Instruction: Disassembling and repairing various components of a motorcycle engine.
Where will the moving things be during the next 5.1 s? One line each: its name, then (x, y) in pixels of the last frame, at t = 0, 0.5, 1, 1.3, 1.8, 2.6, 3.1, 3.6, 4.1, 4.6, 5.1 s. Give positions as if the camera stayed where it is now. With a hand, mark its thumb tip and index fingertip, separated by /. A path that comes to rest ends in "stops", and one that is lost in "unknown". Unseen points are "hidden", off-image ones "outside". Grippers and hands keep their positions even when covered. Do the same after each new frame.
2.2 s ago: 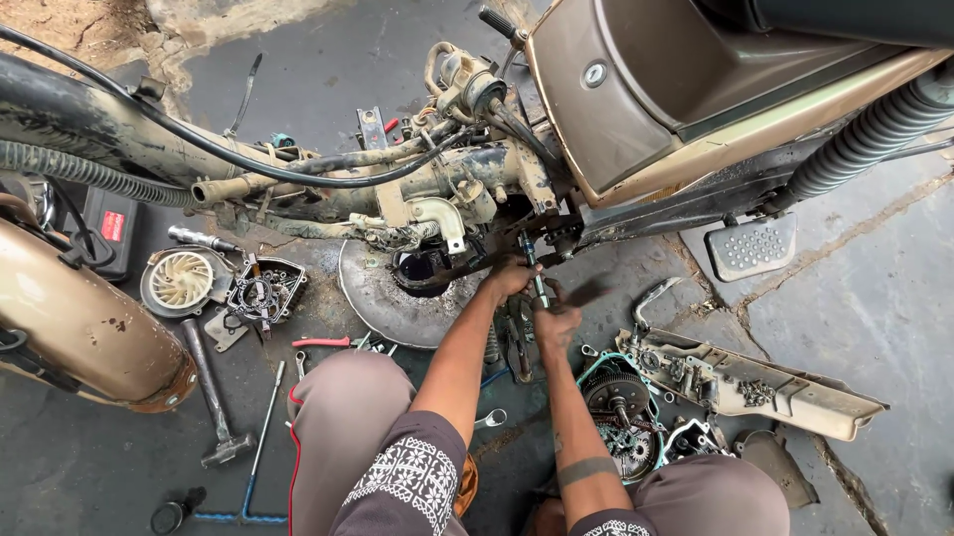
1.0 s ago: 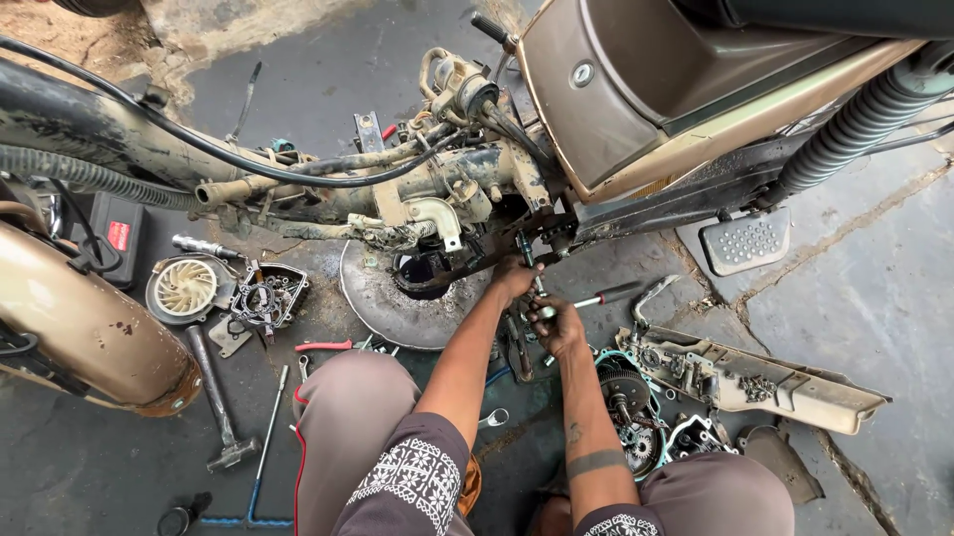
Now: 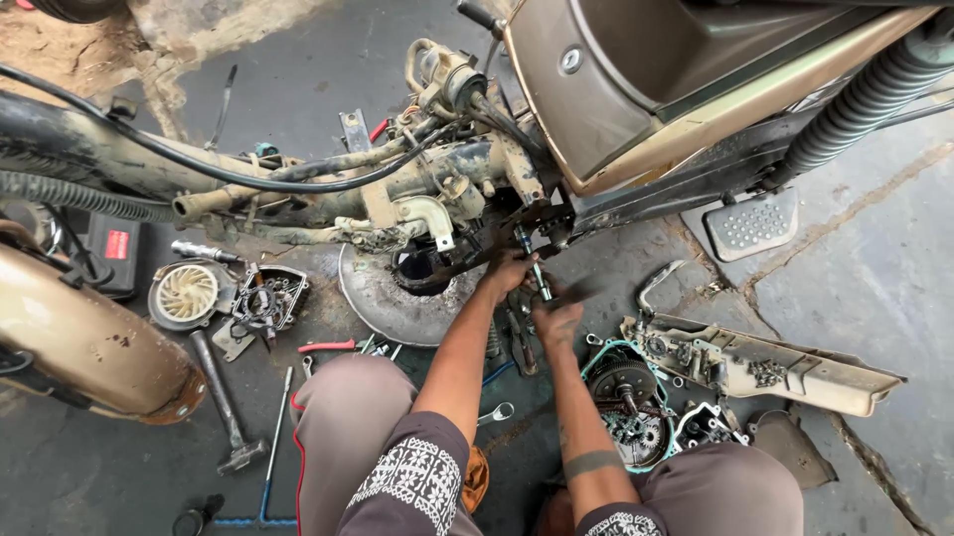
ratchet wrench with socket extension: (560, 299) (586, 297) (532, 305) (584, 291) (527, 308) (539, 300) (578, 302) (529, 312) (588, 334) (694, 293) (674, 264)
left hand: (537, 257)/(541, 267) (535, 255)/(537, 267) (537, 256)/(537, 264) (534, 252)/(533, 263) (529, 249)/(526, 249) (512, 226)/(518, 237) (510, 233)/(512, 232) (505, 235)/(516, 235) (519, 228)/(521, 231) (523, 230)/(532, 225) (523, 219)/(533, 211)
right hand: (537, 299)/(549, 275) (542, 299)/(541, 282) (520, 309)/(540, 268) (535, 300)/(537, 277) (528, 301)/(539, 271) (530, 301)/(542, 276) (527, 299)/(528, 285) (527, 301)/(538, 277) (541, 329)/(545, 302) (639, 300)/(639, 268) (612, 266)/(611, 246)

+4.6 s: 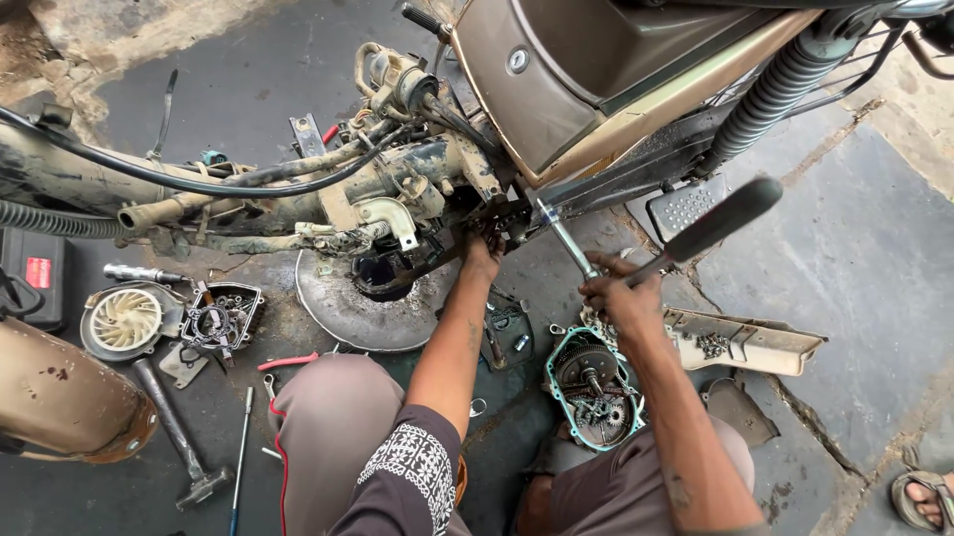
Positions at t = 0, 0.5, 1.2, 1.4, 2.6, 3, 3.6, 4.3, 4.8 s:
ratchet wrench with socket extension: (644, 271) (623, 245) (611, 232) (601, 240) (598, 249) (595, 245) (583, 280) (584, 249) (586, 241)
left hand: (479, 224)/(487, 219) (478, 214)/(488, 205) (484, 207)/(491, 195) (485, 208)/(489, 198) (488, 212)/(494, 203) stops
right hand: (593, 283)/(591, 251) (565, 252)/(564, 233) (548, 244)/(549, 218) (544, 254)/(544, 231) (550, 260)/(553, 232) (547, 264)/(548, 238) (584, 257)/(566, 227) (525, 256)/(526, 235) (526, 248)/(519, 233)

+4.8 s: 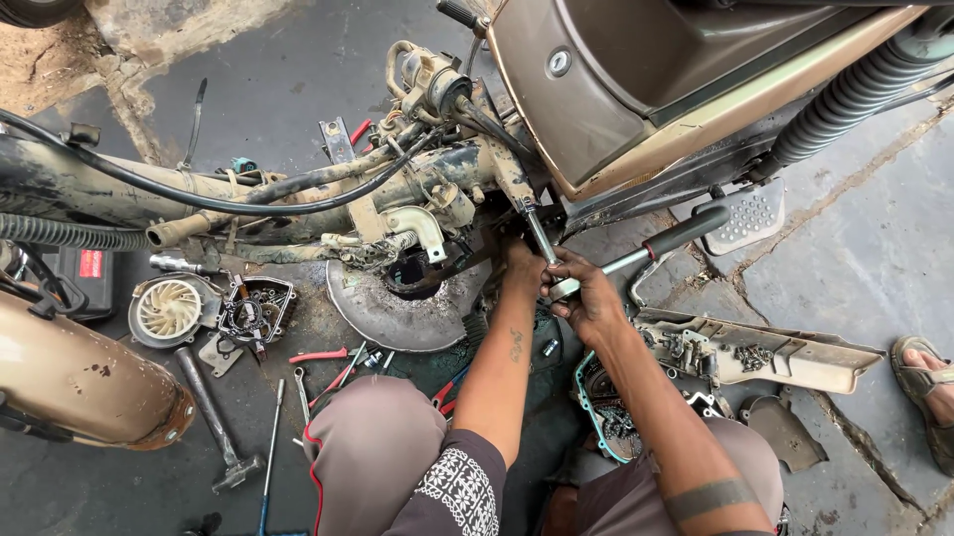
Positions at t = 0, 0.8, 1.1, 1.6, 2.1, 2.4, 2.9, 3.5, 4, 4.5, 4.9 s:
ratchet wrench with socket extension: (620, 264) (621, 260) (622, 260) (618, 261) (611, 259) (615, 259) (612, 258) (608, 260) (602, 263) (604, 266) (607, 282)
black footrest bracket with rubber peg: (507, 240) (500, 242) (500, 242) (502, 243) (499, 241) (500, 242) (499, 241) (498, 242) (492, 245) (496, 249) (489, 231)
left hand: (512, 221)/(528, 214) (508, 225)/(522, 213) (510, 228)/(523, 216) (510, 225)/(524, 215) (508, 224)/(520, 218) (510, 220)/(521, 212) (509, 221)/(519, 216) (499, 228)/(514, 218) (497, 224)/(508, 215) (508, 227)/(516, 222) (487, 239)/(499, 239)
right hand: (556, 268)/(549, 250) (549, 267)/(551, 245) (547, 269)/(551, 246) (547, 271)/(550, 247) (542, 270)/(548, 245) (544, 270)/(550, 246) (542, 270)/(547, 245) (538, 270)/(544, 245) (534, 273)/(539, 250) (536, 275)/(542, 251) (544, 291)/(549, 267)

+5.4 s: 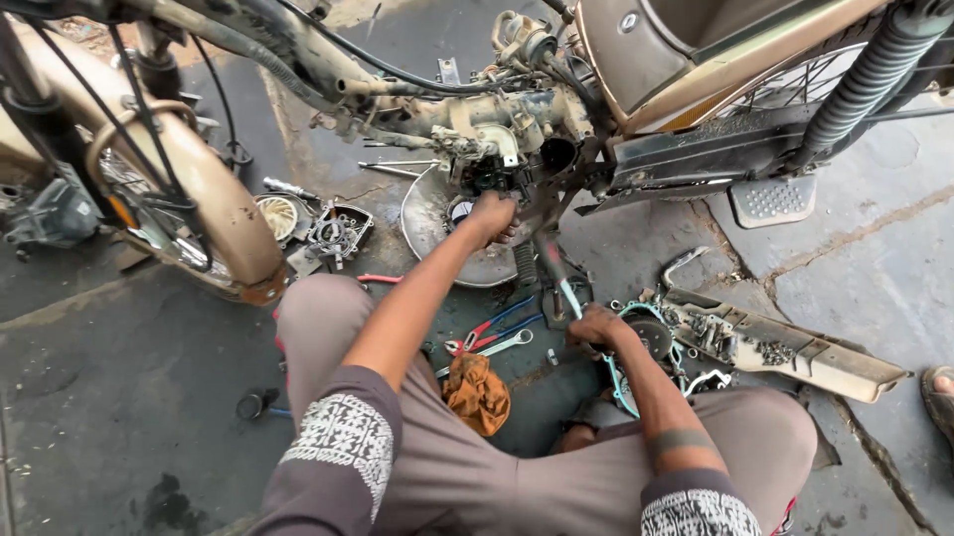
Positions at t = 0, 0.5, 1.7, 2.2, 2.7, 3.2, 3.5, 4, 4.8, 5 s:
ratchet wrench with socket extension: (571, 299) (547, 357) (543, 395) stops
black footrest bracket with rubber peg: (547, 203) (566, 195) (579, 195) (579, 198) (580, 197) (570, 205) (571, 201) (568, 209) (566, 216) (566, 217)
left hand: (514, 201)/(515, 211) (497, 187)/(499, 199) (581, 155)/(571, 137) (581, 153)/(566, 159) (588, 150)/(597, 157) (601, 160)/(592, 164) (600, 152)/(600, 155) (599, 153)/(594, 162) (600, 158)/(600, 165) (601, 163)/(602, 168)
right hand: (576, 326)/(574, 326) (568, 374)/(574, 344) (600, 152)/(603, 156) (601, 159)/(604, 163) (604, 164)/(601, 151) (595, 159)/(598, 156) (596, 156)/(601, 150) (600, 153)/(607, 147) (597, 158)/(602, 157) (599, 160)/(606, 150)

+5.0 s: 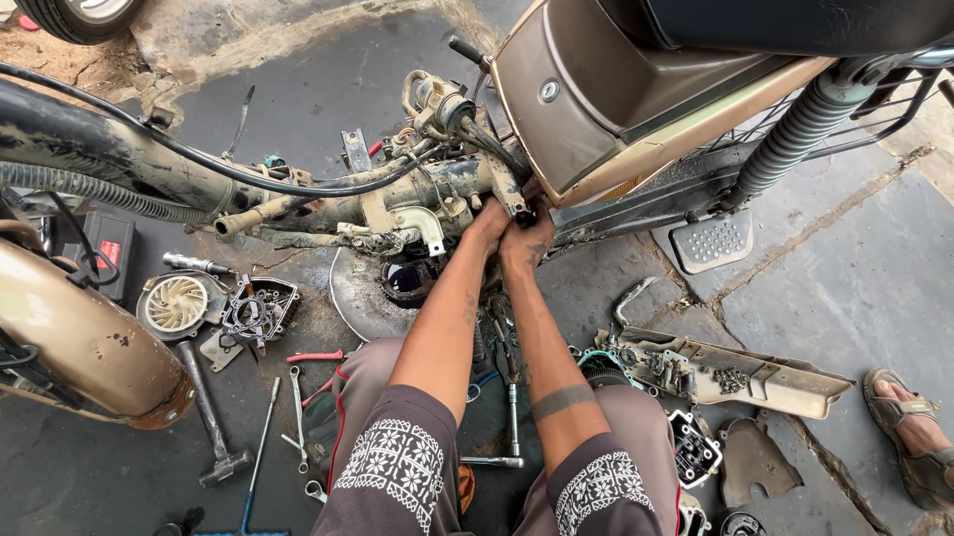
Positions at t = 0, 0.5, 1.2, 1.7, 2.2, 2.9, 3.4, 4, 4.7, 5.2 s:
black footrest bracket with rubber peg: (493, 264) (493, 264) (492, 242) (474, 272) (487, 261) (494, 259) stops
left hand: (525, 199)/(528, 202) (526, 199)/(529, 198) (465, 243)/(453, 261) (409, 248)/(404, 240) (418, 250)/(421, 241) (416, 248)/(417, 243) (410, 249)/(412, 239) (405, 253)/(408, 244) (411, 257)/(414, 243) (412, 254)/(415, 237)
right hand: (517, 207)/(525, 194) (513, 208)/(524, 197) (461, 267)/(472, 261) (412, 249)/(426, 231) (419, 247)/(412, 250) (416, 250)/(415, 246) (415, 247)/(412, 243) (419, 256)/(413, 251) (422, 250)/(423, 242) (422, 244)/(418, 234)

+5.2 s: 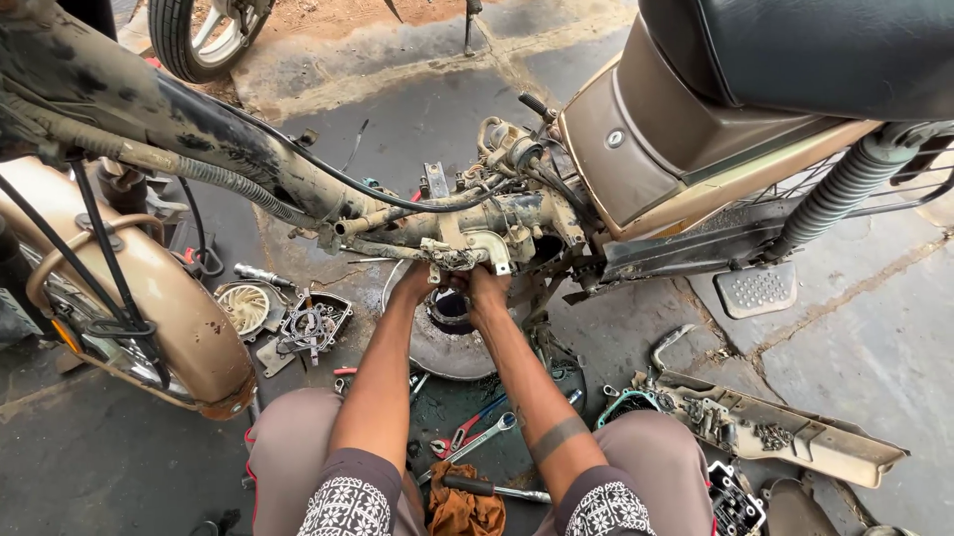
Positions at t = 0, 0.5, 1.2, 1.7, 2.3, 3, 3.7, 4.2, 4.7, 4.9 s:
black footrest bracket with rubber peg: (538, 284) (541, 286) (519, 273) (519, 273) (504, 273) (497, 272) (504, 263) (507, 268) stops
handful of bolts and nuts: hidden hidden (460, 312) (513, 329) (570, 344) hidden hidden hidden hidden hidden
left hand: (456, 276)/(459, 261) (451, 276)/(451, 272) (440, 295)/(465, 290) (468, 293)/(501, 292) (506, 330)/(477, 330) (492, 322)/(470, 328) (485, 309)/(472, 326) (487, 315)/(482, 321) (499, 329)/(501, 339) (505, 333)/(508, 344)
right hand: (470, 265)/(468, 256) (473, 266)/(471, 255) (491, 289)/(485, 281) (549, 307)/(507, 302) (565, 339)/(564, 333) (530, 411)/(530, 412) (507, 278)/(510, 270) (502, 273)/(505, 269) (512, 282)/(518, 277) (507, 281)/(513, 272)

